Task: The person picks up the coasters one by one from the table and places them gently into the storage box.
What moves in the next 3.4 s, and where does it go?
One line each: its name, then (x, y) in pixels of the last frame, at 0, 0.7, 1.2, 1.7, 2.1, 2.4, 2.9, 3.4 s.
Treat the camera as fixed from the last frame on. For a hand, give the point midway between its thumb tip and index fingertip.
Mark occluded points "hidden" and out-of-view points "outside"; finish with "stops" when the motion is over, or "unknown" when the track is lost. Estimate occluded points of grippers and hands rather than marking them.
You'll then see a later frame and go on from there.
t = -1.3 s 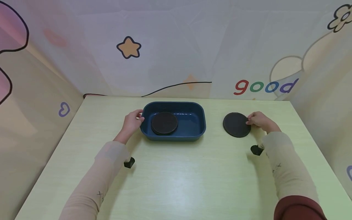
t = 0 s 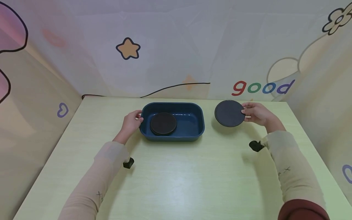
round black coaster: (230, 114) (210, 110) (189, 112) (175, 115) (167, 117) (164, 119) (163, 122) (164, 124)
right hand: (238, 109) (219, 105) (200, 108) (188, 110) (180, 113) (177, 114) (175, 117) (177, 118)

